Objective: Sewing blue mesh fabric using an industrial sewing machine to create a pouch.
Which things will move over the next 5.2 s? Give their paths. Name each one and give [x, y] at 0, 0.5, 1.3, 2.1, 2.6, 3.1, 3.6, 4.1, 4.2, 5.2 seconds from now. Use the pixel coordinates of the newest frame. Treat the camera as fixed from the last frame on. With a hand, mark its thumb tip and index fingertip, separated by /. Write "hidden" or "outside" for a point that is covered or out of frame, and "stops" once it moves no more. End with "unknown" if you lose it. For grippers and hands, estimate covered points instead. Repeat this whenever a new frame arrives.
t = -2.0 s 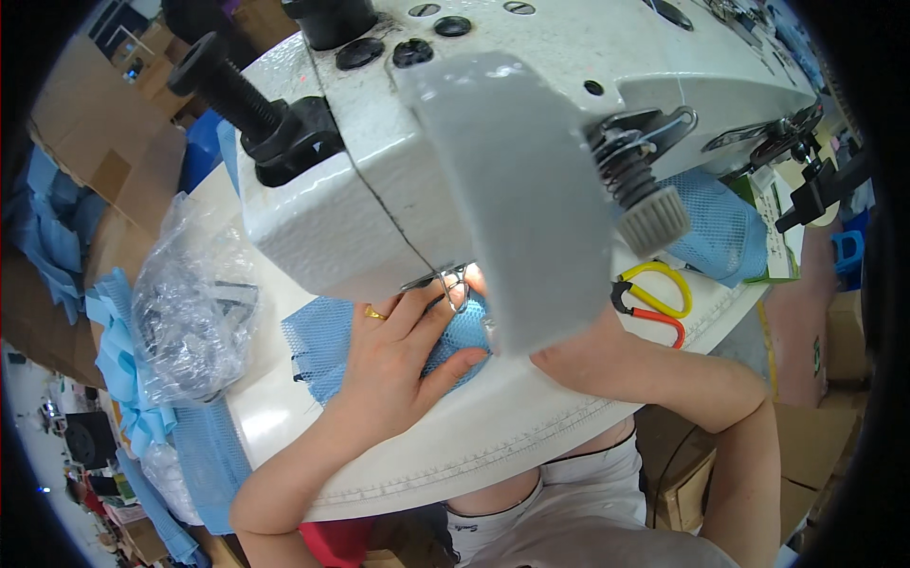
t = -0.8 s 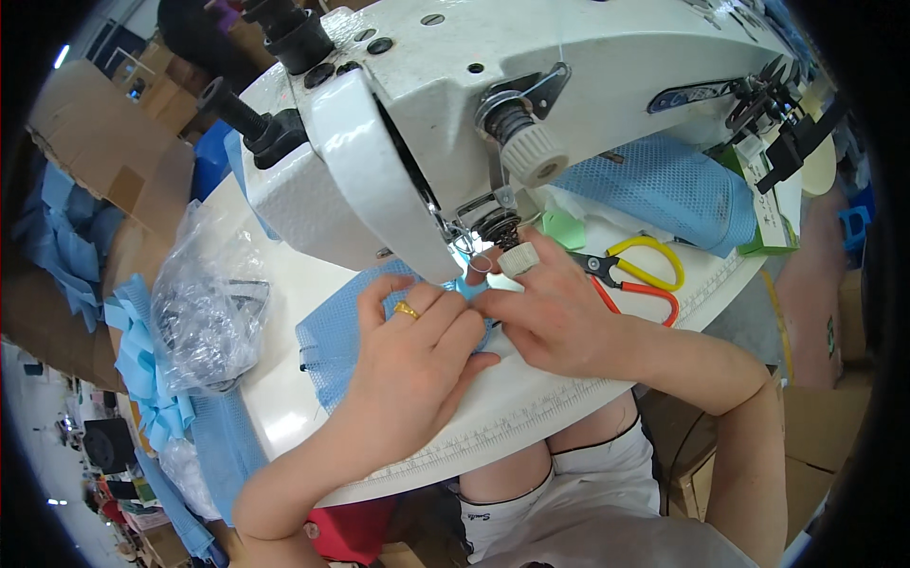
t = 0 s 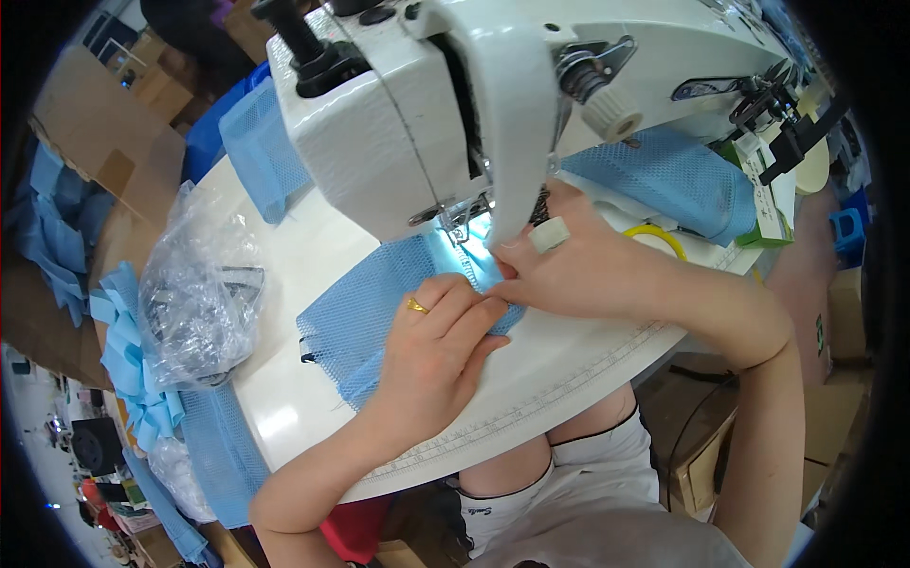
blue mesh zipper pouch: [375, 305] [380, 307] [387, 304] [385, 307] [366, 308] [363, 307] [360, 304] [358, 306] [357, 307] [338, 308]
left hand: [498, 344]/[500, 310] [504, 339]/[508, 307] [515, 337]/[520, 292] [511, 339]/[513, 291] [502, 341]/[483, 282] [497, 342]/[481, 287] [495, 351]/[487, 286] [486, 361]/[481, 308] [480, 363]/[475, 312] [481, 353]/[463, 276]
right hand: [504, 297]/[505, 259] [510, 280]/[516, 260] [508, 264]/[528, 248] [530, 261]/[539, 250] [519, 279]/[495, 259] [519, 294]/[519, 287] [539, 301]/[509, 291] [534, 293]/[515, 291] [536, 294]/[514, 289] [538, 299]/[493, 286]

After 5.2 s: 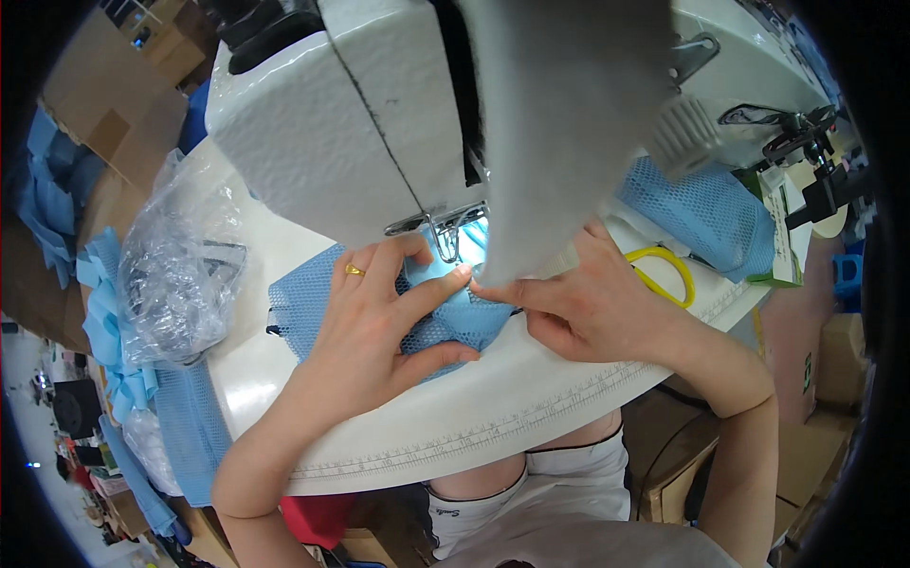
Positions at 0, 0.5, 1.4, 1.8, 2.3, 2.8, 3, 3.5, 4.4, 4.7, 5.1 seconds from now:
blue mesh zipper pouch: [318, 298] [309, 291] [303, 292] [304, 318] [309, 317] [313, 299] [315, 302] [327, 300] [342, 306] stops
left hand: [466, 361]/[456, 277] [457, 356]/[434, 289] [413, 341]/[446, 320] [466, 393]/[454, 324] [471, 396]/[457, 354] [460, 302]/[476, 282] [464, 313]/[472, 299] [471, 297]/[479, 294] [454, 314]/[462, 301] [457, 314]/[465, 301] [457, 320]/[476, 297]
right hand: [534, 311]/[487, 292] [527, 308]/[482, 290] [522, 309]/[481, 284] [511, 345]/[498, 332] [518, 346]/[512, 336] [519, 337]/[508, 327] [519, 330]/[514, 320] [524, 330]/[526, 319] [520, 291]/[543, 288] [523, 300]/[539, 295] [530, 313]/[523, 307]

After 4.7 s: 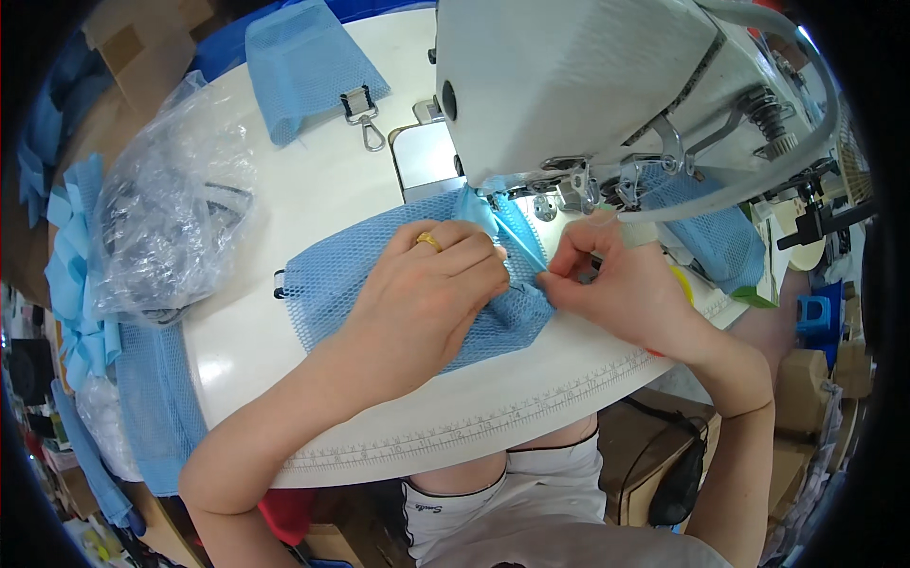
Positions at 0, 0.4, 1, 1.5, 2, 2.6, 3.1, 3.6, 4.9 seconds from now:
blue mesh zipper pouch: [358, 273] [356, 269] [357, 263] [342, 263] [342, 262] [342, 254] [332, 249] [332, 245] [334, 272]
left hand: [487, 292]/[497, 279] [487, 298]/[509, 276] [471, 306]/[511, 281] [479, 317]/[494, 286] [482, 312]/[491, 269] [466, 292]/[488, 254] [454, 270]/[475, 244] [451, 270]/[479, 243] [487, 318]/[479, 282]
right hand: [549, 286]/[565, 283] [554, 299]/[549, 293] [562, 306]/[542, 285] [547, 320]/[521, 303] [547, 316]/[524, 299] [549, 300]/[524, 281] [549, 293]/[510, 258] [549, 292]/[521, 250] [535, 310]/[533, 304]

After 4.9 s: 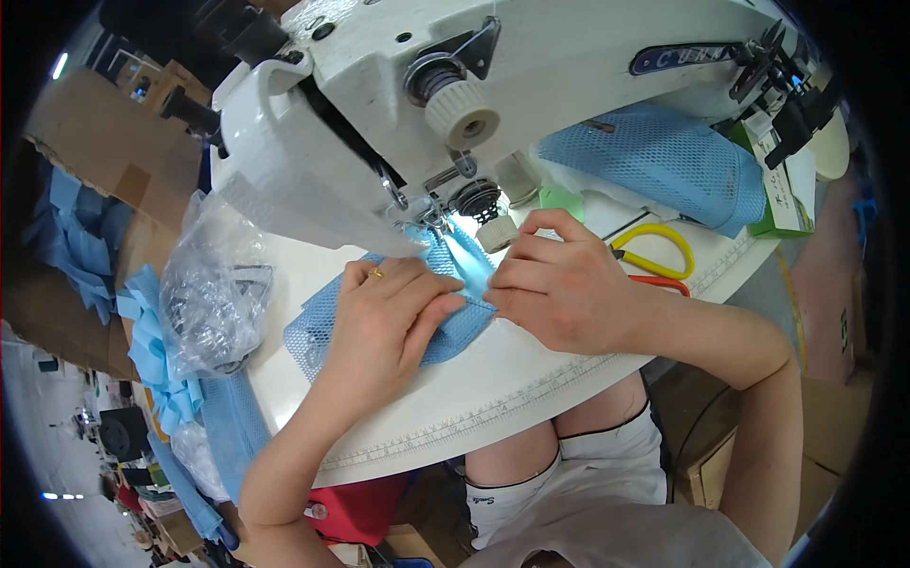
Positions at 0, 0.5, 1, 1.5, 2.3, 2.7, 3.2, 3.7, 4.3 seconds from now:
blue mesh zipper pouch: [327, 319] [373, 321] [370, 308] [358, 319] [372, 314] [381, 311] [379, 311] [375, 311] [350, 316]
left hand: [463, 327]/[450, 297] [489, 332]/[491, 324] [484, 312]/[478, 307] [482, 310]/[474, 297] [490, 310]/[485, 300] [494, 309]/[490, 299] [492, 308]/[488, 301] [496, 319]/[488, 307] [475, 327]/[463, 287]
right hand: [512, 310]/[508, 304] [490, 304]/[503, 278] [498, 289]/[516, 258] [507, 275]/[536, 268] [507, 241]/[517, 229] [491, 245]/[498, 224] [488, 232]/[498, 219] [515, 269]/[509, 259] [511, 295]/[516, 287]

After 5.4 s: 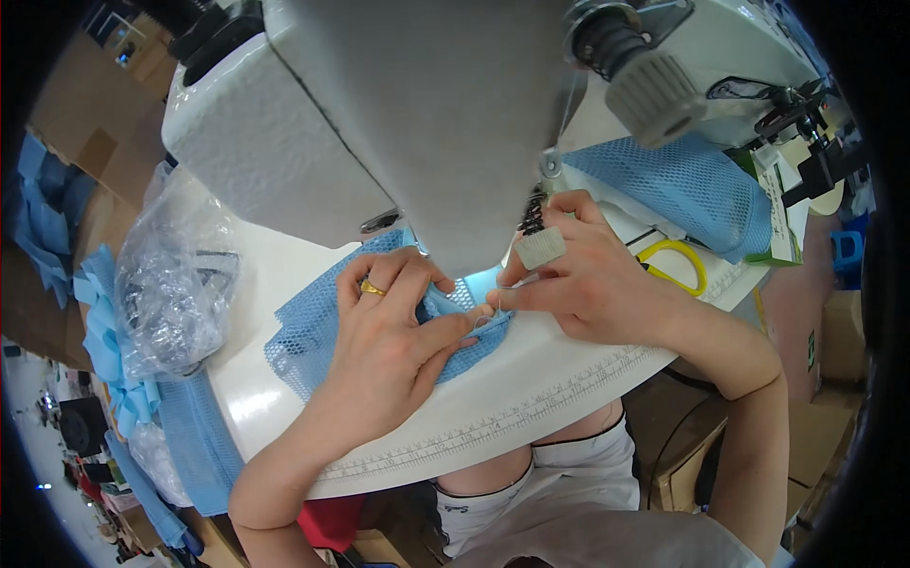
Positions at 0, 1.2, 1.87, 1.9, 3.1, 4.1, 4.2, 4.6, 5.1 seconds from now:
blue mesh zipper pouch: [327, 315] [339, 313] [353, 311] [352, 310] [358, 311] [375, 303] [375, 303] [372, 303] [358, 311]
left hand: [461, 343]/[478, 321] [474, 335]/[463, 328] [472, 331]/[465, 330] [473, 331]/[465, 332] [484, 317]/[476, 311] [475, 331]/[495, 318] [475, 330]/[495, 318] [472, 331]/[493, 323] [487, 335]/[486, 318]
right hand: [537, 293]/[509, 304] [492, 310]/[518, 280] [512, 326]/[528, 303] [504, 321]/[527, 296] [500, 266]/[537, 261] [493, 210]/[511, 207] [493, 213]/[511, 210] [525, 250]/[517, 240] [510, 287]/[511, 280]

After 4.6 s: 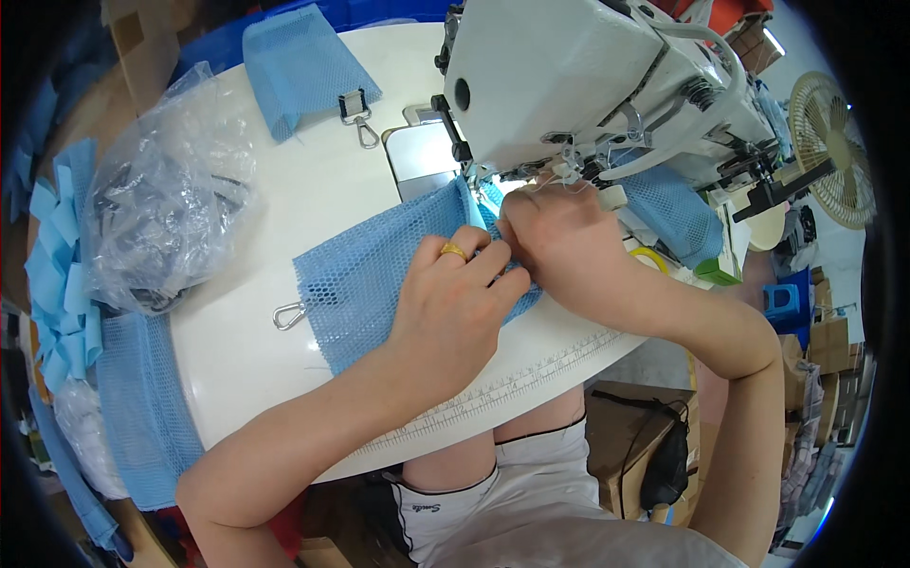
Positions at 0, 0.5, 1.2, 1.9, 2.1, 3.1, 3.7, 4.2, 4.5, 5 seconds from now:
blue mesh zipper pouch: [381, 267] [374, 269] [352, 259] [354, 261] [360, 260] [372, 259] [360, 262] [348, 255] [359, 254] [358, 254]
left hand: [488, 299]/[511, 290] [502, 303]/[507, 284] [484, 301]/[470, 274] [501, 239]/[505, 224] [506, 244]/[509, 234] [508, 235]/[507, 235] [502, 237]/[502, 242] [494, 299]/[482, 270] [484, 295]/[483, 260] [477, 301]/[488, 271]
right hand: [528, 239]/[525, 229] [517, 267]/[523, 258] [514, 276]/[521, 269] [541, 259]/[538, 247] [543, 260]/[542, 249] [538, 256]/[555, 255] [547, 255]/[546, 245] [520, 276]/[525, 274] [521, 287]/[525, 287] [513, 249]/[515, 237]

